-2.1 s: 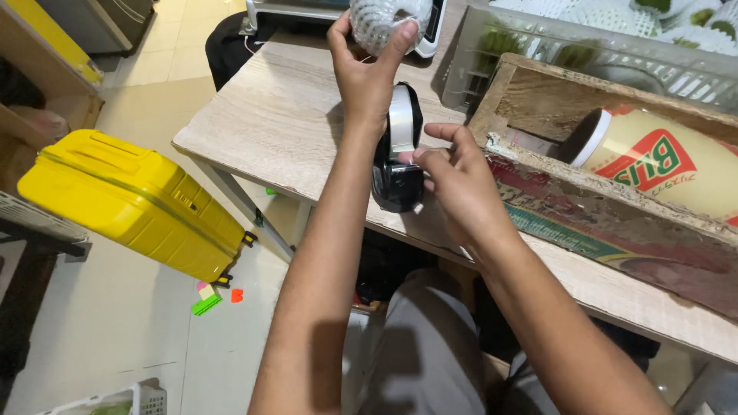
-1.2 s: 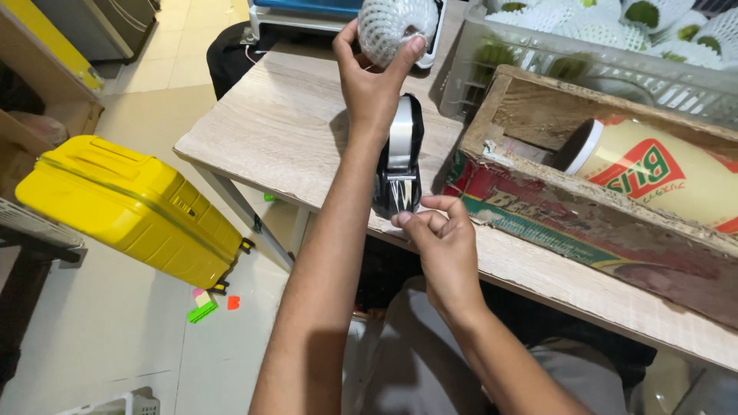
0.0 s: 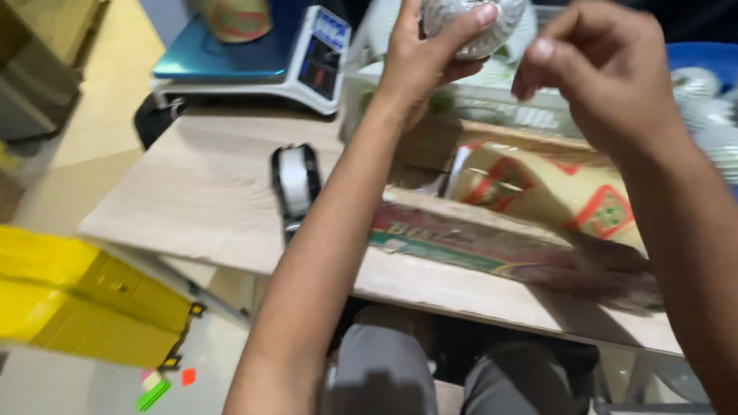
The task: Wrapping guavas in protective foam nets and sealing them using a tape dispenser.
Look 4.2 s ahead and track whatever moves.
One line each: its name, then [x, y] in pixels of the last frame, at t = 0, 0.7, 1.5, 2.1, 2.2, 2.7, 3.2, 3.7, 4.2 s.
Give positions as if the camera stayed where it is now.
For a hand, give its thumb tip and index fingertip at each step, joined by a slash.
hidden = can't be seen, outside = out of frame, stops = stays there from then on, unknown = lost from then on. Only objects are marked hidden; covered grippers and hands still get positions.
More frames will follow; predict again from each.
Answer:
guava in white foam net and clear film: [473, 23] [583, 26] [569, 37] [573, 40] [573, 40] [574, 41] [582, 38] [583, 42] [572, 37]
left hand: [485, 12]/outside [586, 55]/outside [579, 36]/[545, 15] [584, 42]/[551, 13] [584, 42]/[550, 14] [585, 40]/[552, 15] [587, 36]/[559, 11] [587, 37]/[563, 14] [569, 26]/[549, 16]
right hand: [529, 44]/[536, 64] [596, 34]/[604, 60] [592, 51]/[596, 72] [593, 53]/[603, 76] [592, 53]/[604, 76] [593, 53]/[606, 77] [587, 63]/[602, 89] [614, 52]/[596, 96] [585, 67]/[599, 80]

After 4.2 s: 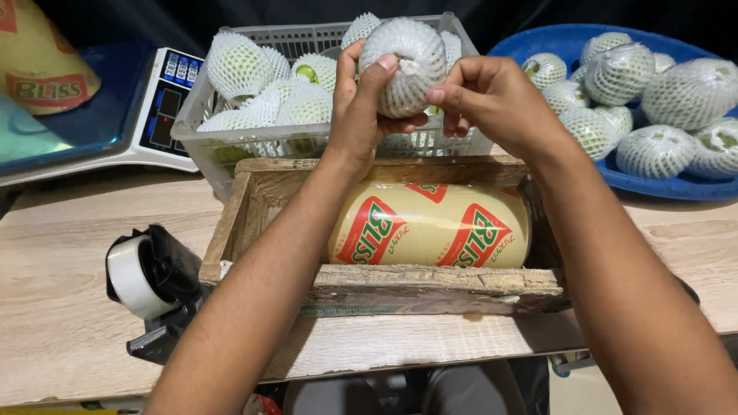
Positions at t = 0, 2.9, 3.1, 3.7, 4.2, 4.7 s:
guava in white foam net and clear film: [402, 67] [441, 103] [442, 105] [440, 101] [452, 96] [438, 109]
left hand: [388, 61]/[378, 45] [413, 39]/[404, 54] [407, 43]/[404, 57] [422, 40]/[406, 34] [402, 75]/[394, 58] [402, 37]/[402, 54]
right hand: [426, 94]/[444, 105] [456, 86]/[425, 81] [455, 98]/[425, 69] [445, 93]/[432, 67] [462, 80]/[433, 52] [447, 96]/[414, 77]

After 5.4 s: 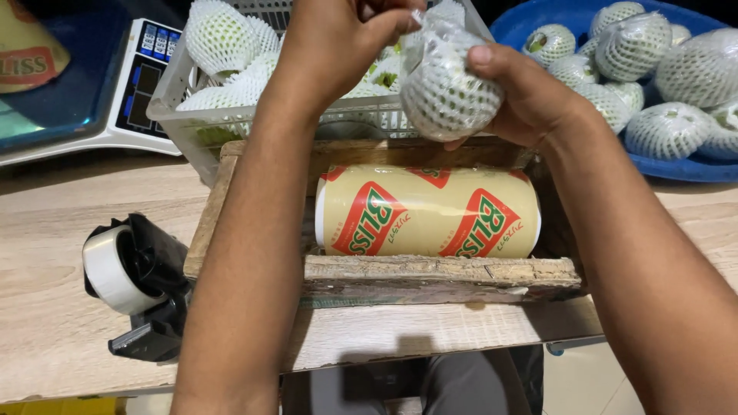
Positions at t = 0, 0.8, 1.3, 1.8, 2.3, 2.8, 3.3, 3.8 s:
guava in white foam net and clear film: [451, 85] [465, 95] [468, 86] [479, 76] [491, 75] [486, 78] [465, 54] [432, 40]
left hand: [417, 20]/[396, 22] [415, 33]/[440, 12] [429, 17]/[425, 27] [417, 9]/[435, 19] [437, 43]/[437, 48] [432, 24]/[440, 22] outside/[418, 12] outside/[373, 16]
right hand: [472, 61]/[422, 54] [492, 55]/[424, 74] [499, 48]/[428, 69] [512, 28]/[435, 68] [520, 21]/[443, 77] [511, 20]/[448, 90] outside/[425, 34] [418, 71]/outside

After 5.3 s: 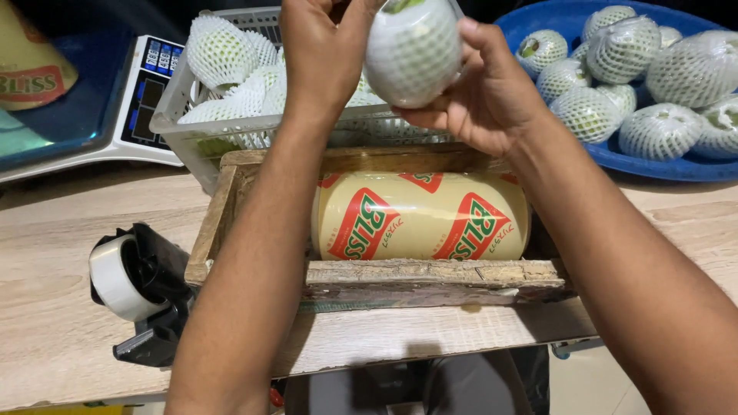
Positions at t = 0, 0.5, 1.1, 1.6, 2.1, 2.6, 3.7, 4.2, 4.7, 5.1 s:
guava in white foam net and clear film: [413, 51] [419, 47] [418, 58] [423, 41] [441, 29] [442, 22] [422, 39] [188, 123] outside [29, 201]
left hand: outside/[377, 7] outside/[389, 0] outside/[389, 11] outside/[359, 32] [402, 1]/[395, 7] outside/[394, 7] [401, 23]/[418, 18] unknown
right hand: [455, 35]/[418, 30] [465, 16]/[390, 57] [459, 24]/[376, 95] [431, 53]/[452, 11] [426, 54]/outside [423, 57]/outside [442, 65]/[461, 5] [423, 37]/[418, 45] [163, 323]/[170, 290] [135, 304]/[140, 283]

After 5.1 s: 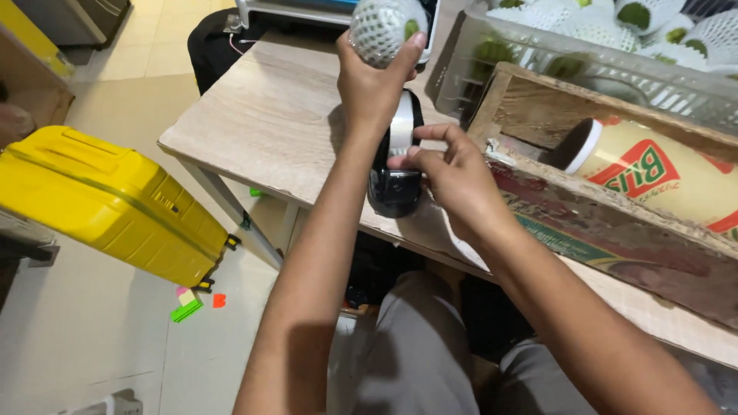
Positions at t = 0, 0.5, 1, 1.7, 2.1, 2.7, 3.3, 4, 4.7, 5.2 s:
guava in white foam net and clear film: [387, 30] [387, 35] [385, 32] outside outside outside outside outside outside outside
left hand: [418, 40]/[369, 29] [418, 43]/[366, 33] [419, 44]/[366, 31] outside outside outside outside outside outside outside
right hand: [411, 149]/[414, 135] [407, 195]/[422, 178] [404, 200]/[416, 203] [684, 83]/[677, 84] outside outside outside outside outside outside

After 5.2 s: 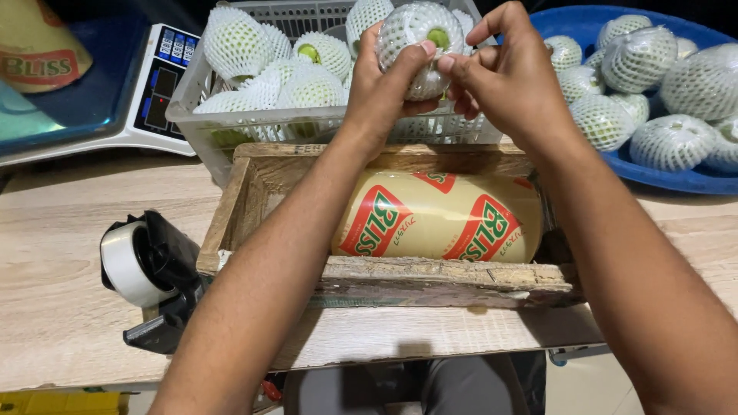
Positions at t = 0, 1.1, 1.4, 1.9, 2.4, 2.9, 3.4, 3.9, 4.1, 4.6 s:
guava in white foam net and clear film: [421, 51] [417, 49] [415, 41] [429, 56] [450, 52] [459, 51] [465, 61] [462, 69] [459, 69] [414, 51]
left hand: [426, 46]/[399, 22] [385, 20]/[428, 48] [370, 20]/outside [389, 28]/[405, 10] [460, 94]/[428, 2] [459, 99]/[449, 13] [473, 109]/[466, 23] [475, 114]/[460, 26] [474, 112]/[449, 28] [361, 25]/[397, 34]
right hand: [441, 59]/[474, 42] [452, 86]/[461, 53] [451, 58]/[454, 48] [467, 36]/[449, 44] [505, 2]/[440, 26] [463, 52]/[466, 11] [498, 25]/[481, 27] [491, 23]/[479, 31] [504, 12]/[473, 38] [482, 17]/[456, 29]

